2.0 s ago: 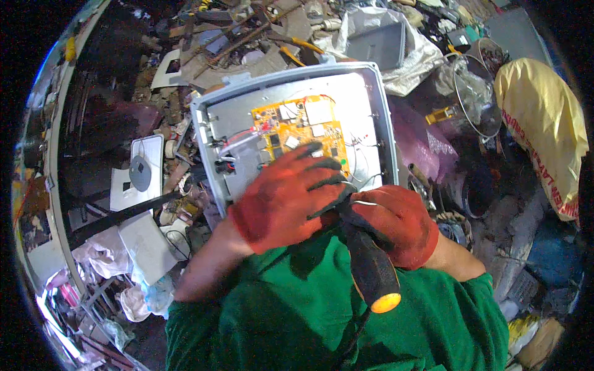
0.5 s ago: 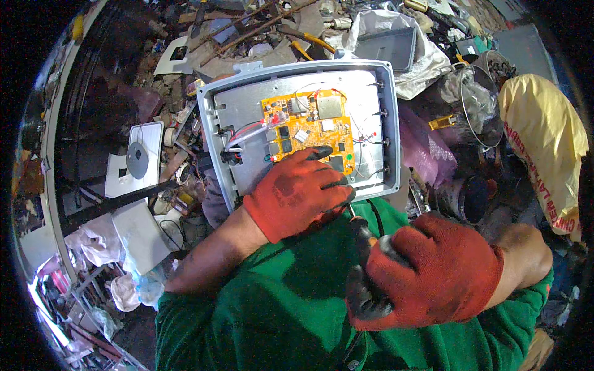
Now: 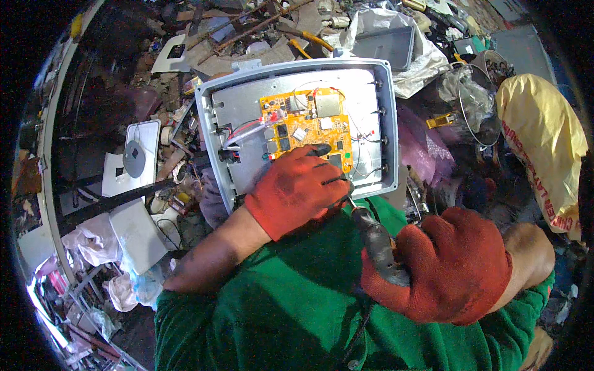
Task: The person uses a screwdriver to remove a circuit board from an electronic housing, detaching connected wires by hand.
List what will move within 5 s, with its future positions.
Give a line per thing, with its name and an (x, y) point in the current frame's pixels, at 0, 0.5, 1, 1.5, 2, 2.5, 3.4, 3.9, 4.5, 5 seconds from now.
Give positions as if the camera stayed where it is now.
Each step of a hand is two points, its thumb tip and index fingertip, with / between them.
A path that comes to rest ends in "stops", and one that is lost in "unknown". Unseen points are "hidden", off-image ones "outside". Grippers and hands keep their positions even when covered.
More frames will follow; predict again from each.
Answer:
black and orange screwdriver: (371, 234) (373, 231) (374, 225) (372, 226) (370, 226) (372, 224) (364, 221) (370, 211) (399, 189) (424, 182)
left hand: (329, 204)/(341, 189) (333, 202)/(340, 190) (336, 200)/(342, 188) (340, 195)/(343, 187) (341, 208)/(352, 195) (338, 216)/(354, 195) (334, 203)/(341, 173) (331, 202)/(338, 172) (317, 191)/(333, 175) (325, 193)/(333, 183)
right hand: (397, 261)/(395, 258) (406, 267)/(382, 269) (406, 271)/(394, 268) (386, 291)/(394, 254) (381, 294)/(364, 266) (389, 284)/(375, 298) (361, 225)/(357, 180) (355, 214)/(352, 179) (364, 216)/(358, 167) (396, 204)/(398, 162)

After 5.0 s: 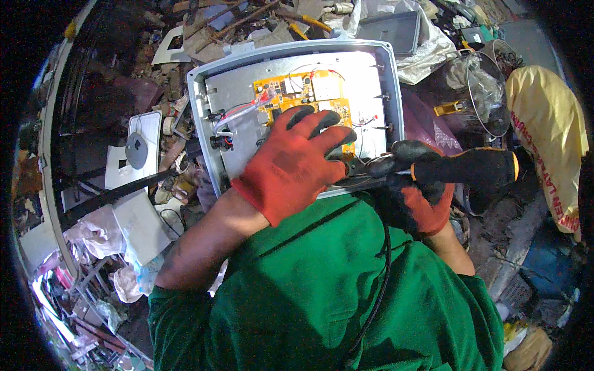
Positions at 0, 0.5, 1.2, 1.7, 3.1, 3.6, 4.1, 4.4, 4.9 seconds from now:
black and orange screwdriver: (432, 170) (437, 154) (436, 151) (432, 150) (425, 140) (415, 131) (416, 141) (421, 141) (428, 148)
left hand: (326, 181)/(335, 169) (326, 181)/(342, 169) (325, 184)/(340, 174) (328, 182)/(341, 172) (330, 184)/(342, 175) (329, 181)/(343, 169) (324, 170)/(339, 155) outside outside
right hand: (402, 193)/(404, 148) (407, 180)/(405, 143) (407, 176)/(406, 138) (402, 175)/(398, 138) (395, 172)/(399, 147) (388, 165)/(390, 138) (393, 168)/(393, 141) (394, 169)/(393, 143) (399, 174)/(408, 147)

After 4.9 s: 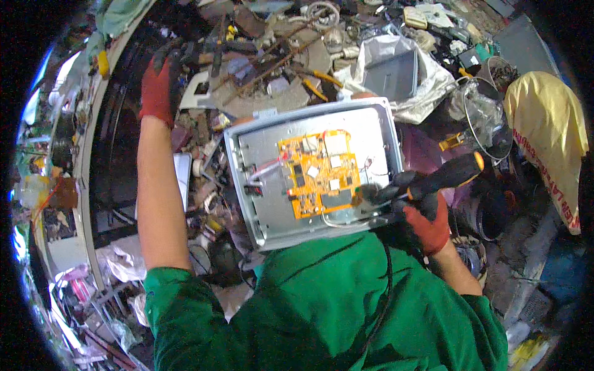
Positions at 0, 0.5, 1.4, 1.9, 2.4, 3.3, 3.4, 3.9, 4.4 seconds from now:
black and orange screwdriver: (427, 185) (368, 217) (346, 256) (311, 282) (308, 274) (307, 271) (306, 272) (320, 275) (320, 267)
left hand: (176, 54)/(178, 43) (272, 221)/(280, 191) (282, 221)/(283, 192) (303, 239)/(308, 228) (307, 243)/(313, 230) (306, 239)/(305, 229) (306, 238)/(307, 227) (311, 243)/(315, 228) (313, 245)/(316, 233)
right hand: (402, 212)/(409, 187) (348, 235)/(334, 213) (339, 253)/(315, 227) (316, 288)/(298, 261) (308, 349)/(294, 325) (313, 300)/(328, 292) (311, 305)/(333, 294) (319, 327)/(319, 300) (337, 288)/(321, 292)

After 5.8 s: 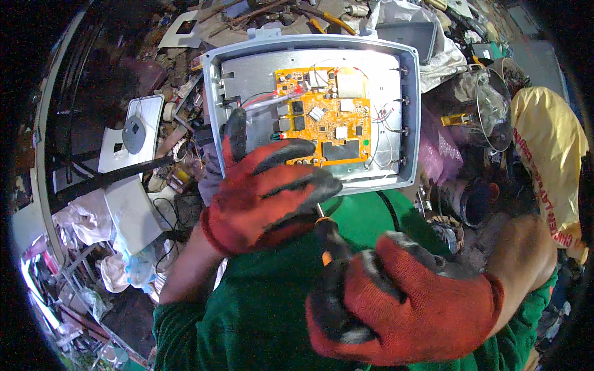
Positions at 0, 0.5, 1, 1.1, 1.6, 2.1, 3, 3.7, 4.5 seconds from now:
right hand: (344, 304)/(313, 306) (355, 306)/(336, 313) (354, 317)/(324, 338) (359, 320)/(330, 341) (345, 325)/(330, 327) (345, 330)/(325, 345) (345, 319)/(323, 337) (348, 326)/(319, 334) (352, 333)/(340, 342)

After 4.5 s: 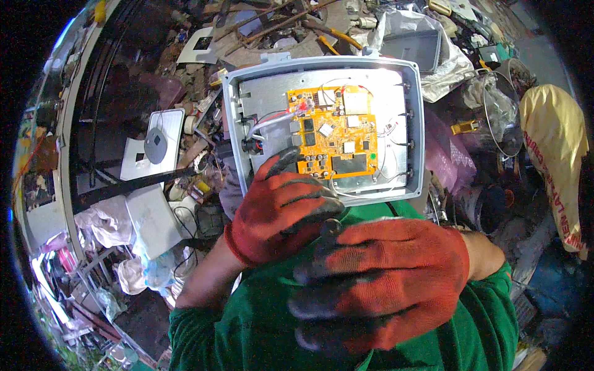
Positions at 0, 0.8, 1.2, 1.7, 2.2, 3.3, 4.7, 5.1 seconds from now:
black and orange screwdriver: (329, 243) (362, 236) (374, 231) (407, 217) (419, 217) (503, 160) (433, 125) (393, 122)
left hand: (309, 221)/(316, 201) (314, 205)/(322, 174) (303, 199)/(320, 183) (309, 203)/(321, 180) (314, 197)/(321, 175) (293, 154)/(285, 89) (281, 130)/(284, 83) (279, 125)/(283, 81)
right hand: (351, 330)/(337, 335) (360, 296)/(349, 304) (396, 297)/(390, 277) (468, 268)/(468, 218) (464, 268)/(474, 206) (488, 169)/(499, 135) (428, 124)/(418, 93) (392, 139)/(392, 94)

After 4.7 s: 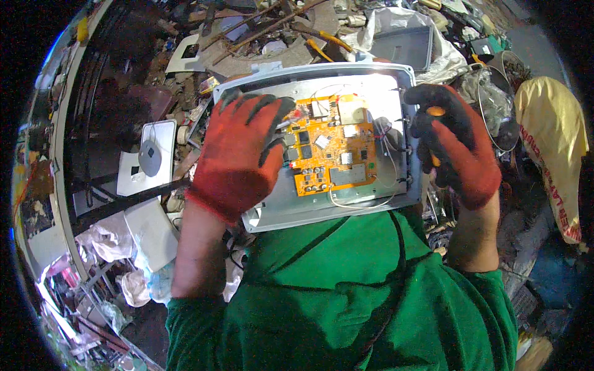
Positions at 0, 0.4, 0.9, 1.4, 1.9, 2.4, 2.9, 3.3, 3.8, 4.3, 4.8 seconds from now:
black and orange screwdriver: (430, 139) (388, 134) (488, 104) (311, 68) hidden hidden hidden hidden hidden hidden hidden
grey electronics housing with orange circuit board: (318, 147) (319, 146) (328, 143) (308, 140) (308, 140) (317, 132) (326, 126) (329, 129) (337, 141) (336, 145) (324, 145)
yellow and black screwdriver with taped handle: outside outside outside outside outside outside outside outside outside (349, 92) (445, 140)
left hand: (273, 144)/(273, 96) (271, 139)/(273, 93) (252, 135)/(258, 83) (263, 148)/(258, 96) unknown
right hand: (424, 133)/(413, 100) (387, 148)/(385, 101) (535, 92)/(514, 52) (452, 65)/(419, 35) (443, 71)/(445, 33) (427, 111)/(435, 75) (406, 127)/(423, 84) (415, 116)/(428, 78) (436, 84)/(435, 37) (359, 165)/(376, 61) (442, 144)/(486, 112)

